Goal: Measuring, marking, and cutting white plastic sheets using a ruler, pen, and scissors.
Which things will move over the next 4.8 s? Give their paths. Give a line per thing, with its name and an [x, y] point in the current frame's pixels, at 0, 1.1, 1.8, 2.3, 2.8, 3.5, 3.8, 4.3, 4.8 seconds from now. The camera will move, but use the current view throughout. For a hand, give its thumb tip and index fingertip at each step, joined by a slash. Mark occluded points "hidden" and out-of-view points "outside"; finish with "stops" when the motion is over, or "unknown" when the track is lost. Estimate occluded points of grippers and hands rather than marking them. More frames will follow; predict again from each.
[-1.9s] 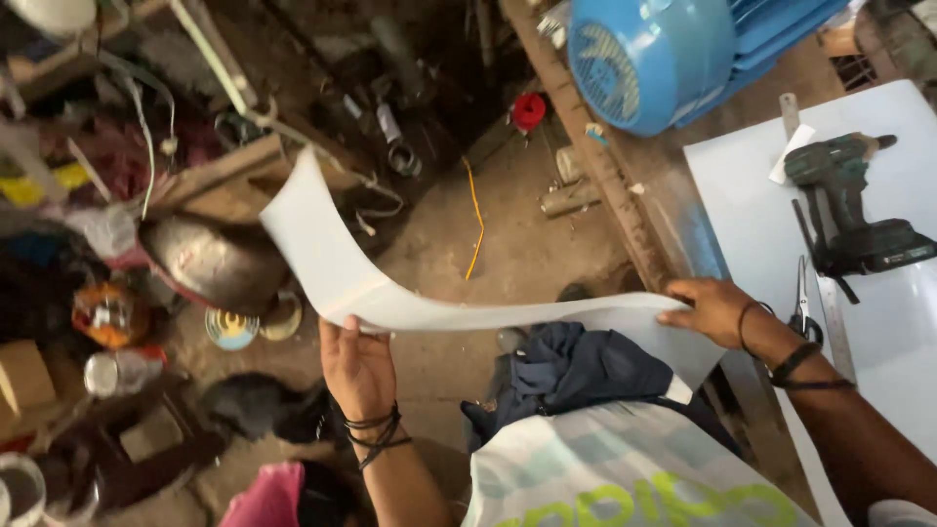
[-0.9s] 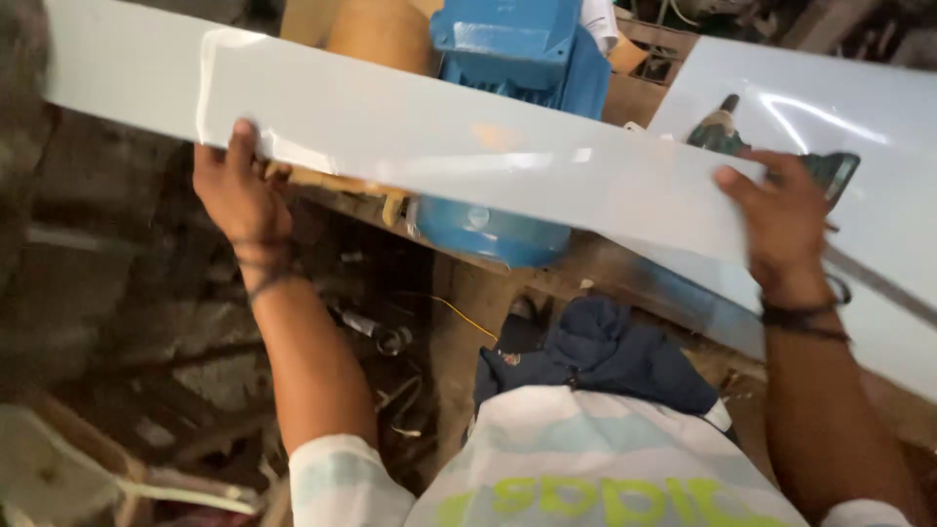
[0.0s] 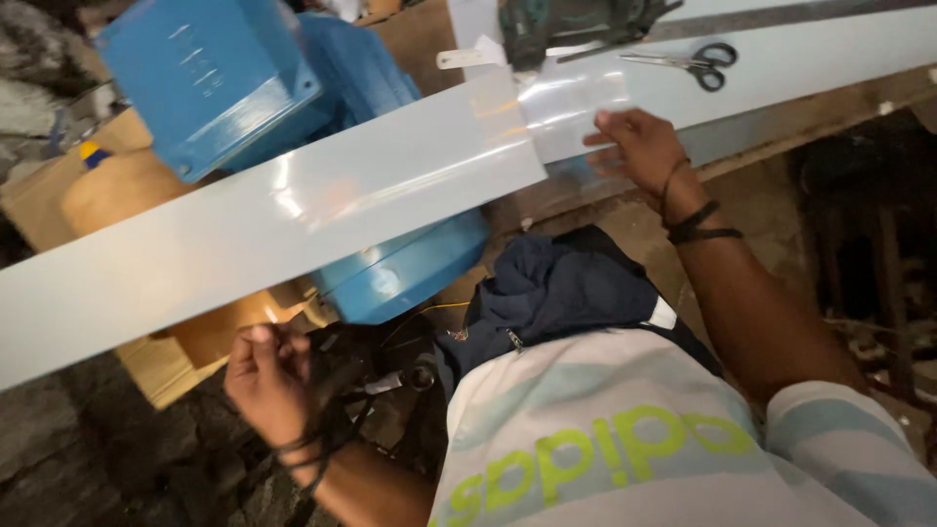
large white plastic sheet: [732, 44] [742, 2] [719, 22] [629, 118] stops
black pen: [594, 79] [594, 79] [594, 79] [594, 79] [582, 83] [696, 169] [630, 158] [536, 161] [586, 145]
small white template strip: [490, 51] [490, 51] [490, 51] [490, 51] [490, 51] [537, 115] [577, 155] [538, 175] [517, 164]
left hand: [258, 327]/[278, 335] [528, 165]/[533, 175] [531, 216]/[542, 231] [548, 177]/[522, 166] [576, 144]/[512, 128] [536, 137]/[530, 130] [536, 160]/[536, 172] [521, 177]/[498, 163] [517, 195]/[519, 161]
right hand: [603, 118]/[598, 123] [911, 96]/[917, 98] outside [606, 106]/[597, 84] [599, 79]/[599, 77] [685, 183]/[705, 179] [611, 175]/[623, 166] [536, 176]/[558, 188] [566, 158]/[568, 184]

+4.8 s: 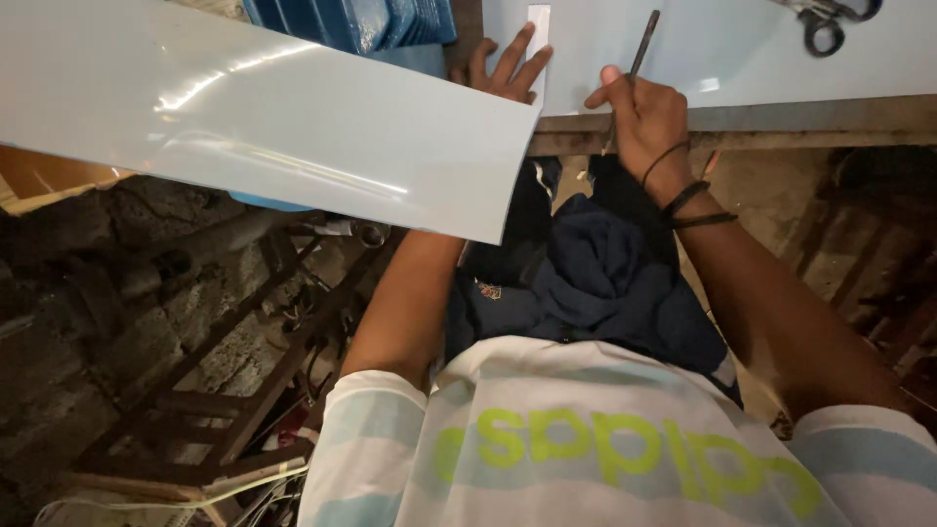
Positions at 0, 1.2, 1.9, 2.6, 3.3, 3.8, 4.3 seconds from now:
black pen: [638, 62] [573, 139] [608, 9] outside [652, 13] hidden hidden
small white template strip: [537, 51] [539, 57] [530, 20] [517, 6] [560, 50] [839, 112] outside
left hand: [525, 90]/[544, 44] [528, 88]/[526, 32] [524, 58]/[524, 41] [529, 65]/[529, 48] [535, 90]/[536, 43] [765, 141]/[781, 80] [931, 140]/outside
right hand: [604, 71]/[591, 107] [541, 136]/[545, 122] [558, 20]/[566, 14] [540, 9]/[558, 11] [594, 31]/[602, 30] [909, 195]/[907, 201] outside

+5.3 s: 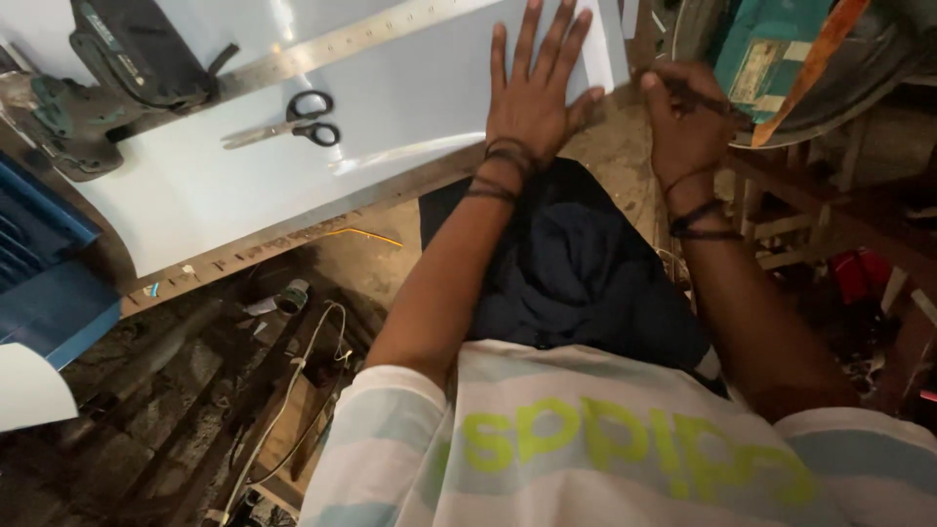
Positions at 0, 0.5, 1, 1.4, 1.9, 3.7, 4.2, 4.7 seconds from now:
black pen: [691, 95] [671, 119] [660, 113] [658, 110] hidden hidden hidden outside
small white template strip: [597, 47] [601, 54] [605, 51] [604, 52] [606, 49] [422, 119] [355, 164] [338, 235]
long steel ruler: [351, 40] [351, 40] [351, 40] [351, 40] [351, 40] [333, 60] [333, 80] [332, 100]
green cordless drill: [110, 95] [110, 95] [110, 95] [110, 95] [110, 95] [110, 95] [110, 95] [79, 118]
left hand: [605, 84]/[586, 16] [599, 73]/[574, 13] [600, 79]/[582, 16] [593, 82]/[584, 15] [581, 68]/[583, 19] [461, 157]/[414, 108] [341, 189]/[303, 174] [105, 106]/[163, 106]
right hand: [649, 78]/[655, 70] [623, 108]/[624, 96] [615, 104]/[617, 96] [617, 101]/[619, 97] unknown

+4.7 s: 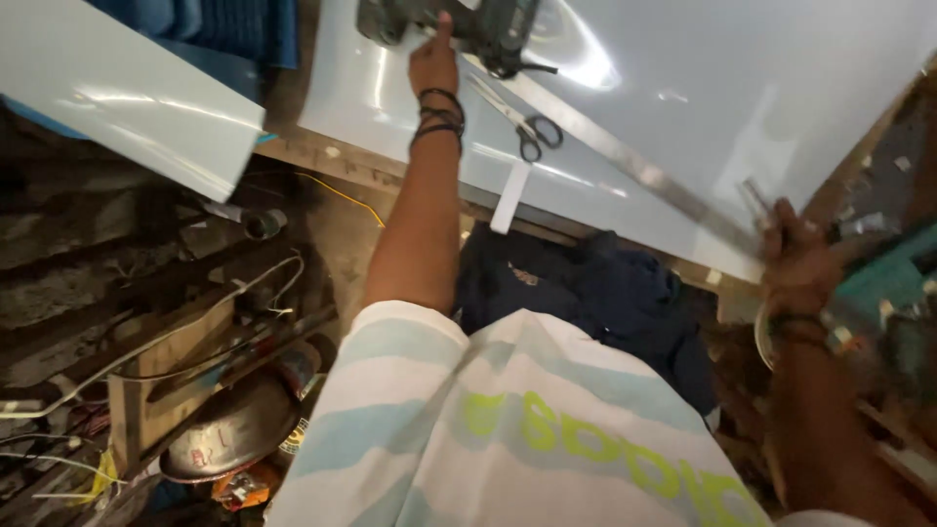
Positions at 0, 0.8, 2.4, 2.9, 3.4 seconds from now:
black pen: [761, 203] [763, 199] [821, 204] [867, 196] [905, 207]
long steel ruler: [630, 161] [616, 135] [591, 143] [606, 133] [614, 133]
green cordless drill: [447, 21] outside [546, 10] stops
black-handled scissors: [520, 122] [520, 122] [520, 122] [568, 79] [567, 75]
left hand: [446, 22]/[457, 50] outside/[477, 7] [528, 155]/[507, 157] [576, 127]/[549, 109] [530, 100]/[541, 110]
right hand: [775, 233]/[791, 208] [762, 220]/[783, 195] [806, 234]/[803, 232] [877, 241]/[869, 242] [899, 243]/[908, 251]

